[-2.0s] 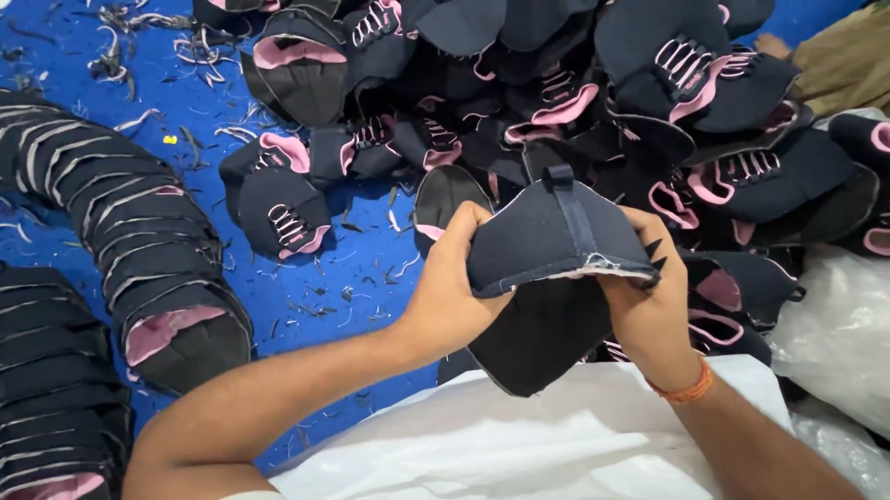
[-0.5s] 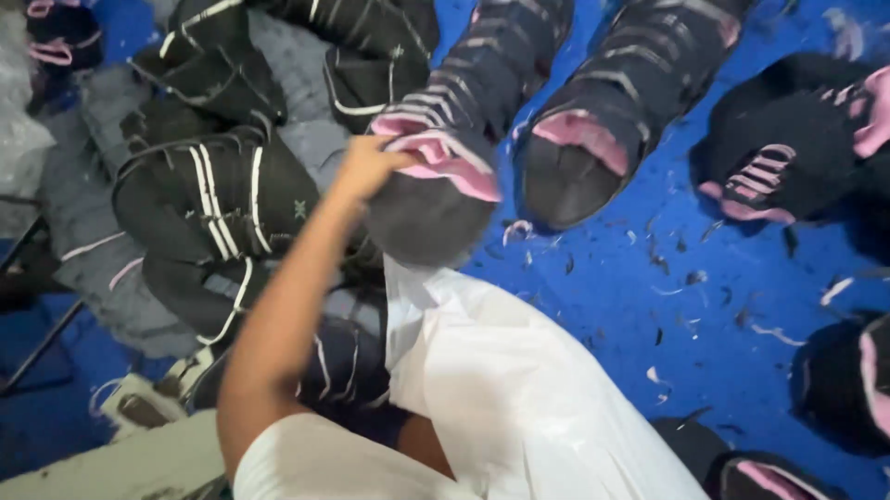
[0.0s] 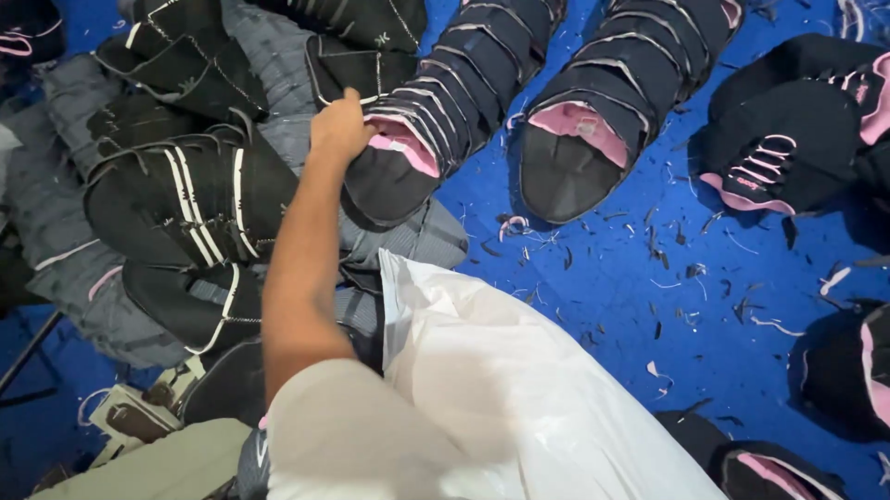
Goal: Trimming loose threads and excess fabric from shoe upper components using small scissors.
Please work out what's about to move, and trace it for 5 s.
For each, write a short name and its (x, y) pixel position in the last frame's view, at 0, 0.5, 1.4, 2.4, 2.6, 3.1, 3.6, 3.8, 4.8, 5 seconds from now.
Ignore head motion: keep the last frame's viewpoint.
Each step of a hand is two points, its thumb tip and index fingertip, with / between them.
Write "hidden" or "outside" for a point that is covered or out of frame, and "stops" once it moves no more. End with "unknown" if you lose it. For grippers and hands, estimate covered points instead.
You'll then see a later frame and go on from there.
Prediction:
navy shoe upper with pink lining: (391, 172) (475, 188) hidden hidden hidden hidden hidden hidden hidden hidden
navy shoe upper with pink lining: (844, 375) (844, 375) (867, 410) outside outside outside outside outside outside outside
left hand: (379, 130)/(356, 111) (462, 222)/(447, 188) outside outside outside outside unknown

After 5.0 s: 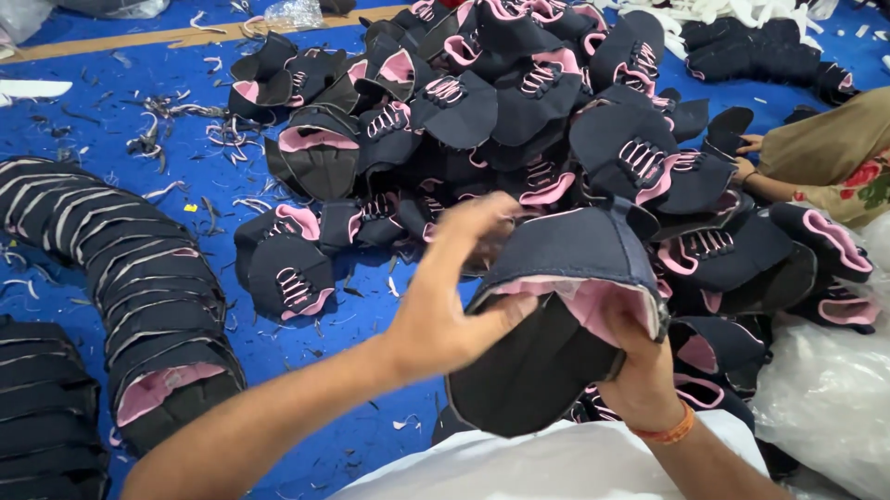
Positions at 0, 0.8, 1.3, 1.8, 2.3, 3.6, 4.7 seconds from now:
navy shoe upper with pink lining: (556, 308) (530, 305) (477, 267) (499, 288) (500, 311) (503, 317) (497, 301)
small thread snips: hidden hidden (574, 298) (510, 311) (526, 319) (522, 327) hidden
left hand: (518, 293)/(501, 208) (516, 289)/(513, 237) (469, 232)/(456, 201) (497, 267)/(488, 232) (490, 277)/(494, 254) (494, 287)/(494, 265) (493, 279)/(486, 244)
right hand: (611, 310)/(600, 275) (574, 311)/(570, 298) (571, 318)/(581, 285) (510, 330)/(523, 312) (513, 335)/(538, 319) (511, 343)/(534, 326) (527, 337)/(537, 325)

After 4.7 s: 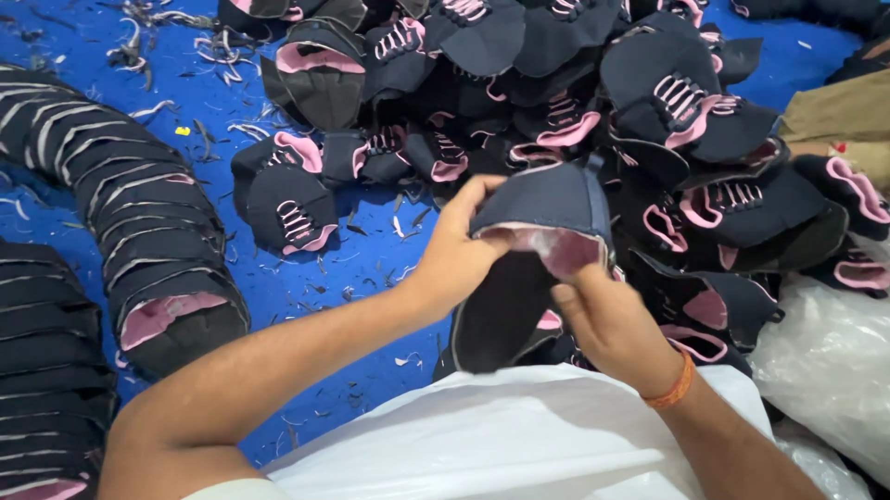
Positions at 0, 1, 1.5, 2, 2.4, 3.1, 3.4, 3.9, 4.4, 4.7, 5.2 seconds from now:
navy shoe upper with pink lining: (528, 260) (569, 216) (571, 221) (628, 177) (557, 177) (558, 178) (565, 196) (571, 215) (559, 211) (561, 215) (573, 213)
small thread snips: hidden hidden hidden hidden hidden (574, 295) (567, 300) (549, 305) (552, 311) stops
left hand: (526, 235)/(520, 195) (536, 292)/(529, 301) (544, 303)/(538, 309) (539, 262)/(563, 204) (552, 252)/(544, 196) (529, 274)/(523, 257) (519, 289)/(511, 282) (513, 304)/(514, 290) (519, 305)/(537, 276) (521, 311)/(541, 277) (519, 306)/(517, 292)
right hand: (554, 300)/(566, 287) (677, 240)/(624, 233) (650, 264)/(636, 237) (613, 285)/(667, 237) (629, 264)/(624, 233) (554, 309)/(571, 282) (553, 313)/(577, 301) (540, 321)/(562, 314) (545, 324)/(558, 315) (549, 327)/(560, 315) (552, 331)/(567, 319)

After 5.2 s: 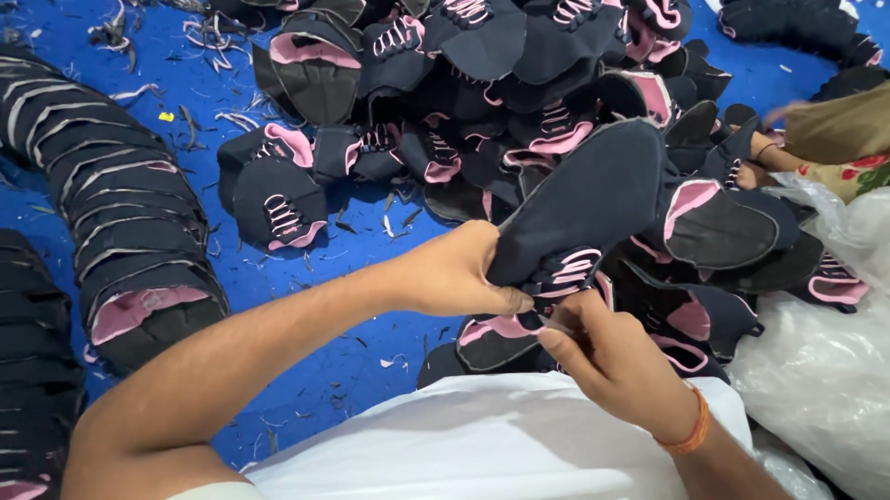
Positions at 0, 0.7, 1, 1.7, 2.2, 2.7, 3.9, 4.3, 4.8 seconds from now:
navy shoe upper with pink lining: (577, 218) (555, 193) (602, 173) (585, 181) (442, 243) (430, 258) (576, 248) (578, 255) (580, 267)
small thread snips: (555, 317) (630, 281) (646, 280) (637, 288) (566, 308) (549, 295) (577, 326) (578, 336) (578, 342)
left hand: (520, 310)/(516, 295) (551, 276)/(542, 213) (554, 273)/(572, 251) (527, 281)/(564, 271) (504, 268)/(518, 266) (448, 317)/(455, 274) (507, 296)/(527, 231) (504, 305)/(517, 257) (506, 310)/(515, 267)
right hand: (550, 335)/(565, 323) (587, 281)/(608, 268) (603, 275)/(626, 268) (589, 282)/(616, 278) (547, 321)/(574, 295) (548, 312)/(558, 280) (577, 354)/(587, 317) (575, 363)/(582, 329) (576, 365)/(589, 342)

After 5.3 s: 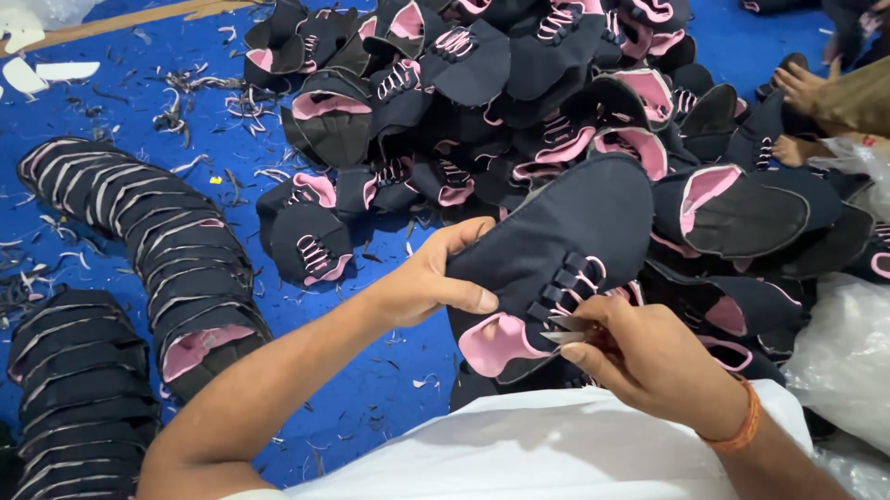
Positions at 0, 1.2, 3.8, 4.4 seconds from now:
navy shoe upper with pink lining: (553, 257) (567, 307) (111, 395) (248, 354)
small thread snips: (573, 331) (727, 229) hidden (532, 367)
left hand: (490, 305)/(493, 265) (525, 260)/(532, 240) (220, 376)/(175, 370) (291, 411)/(277, 384)
right hand: (569, 357)/(578, 327) (744, 250)/(684, 238) (556, 314)/(544, 295) (554, 374)/(531, 352)

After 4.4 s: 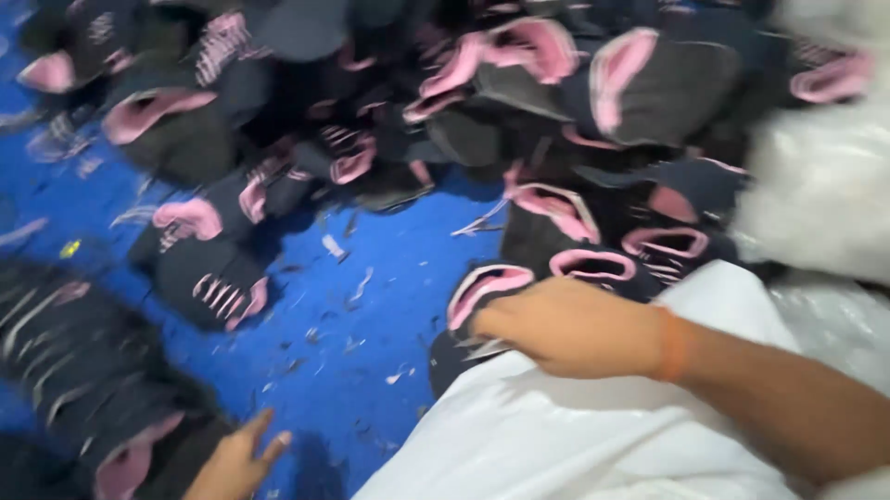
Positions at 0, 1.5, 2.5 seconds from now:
white plastic sheet: (612, 424) (544, 476) (482, 446)
left hand: (286, 435)/(264, 411) (420, 396)/(420, 386) (437, 362)/(432, 337)
right hand: (513, 344)/(480, 330) (611, 381)/(605, 369) (569, 358)/(584, 346)

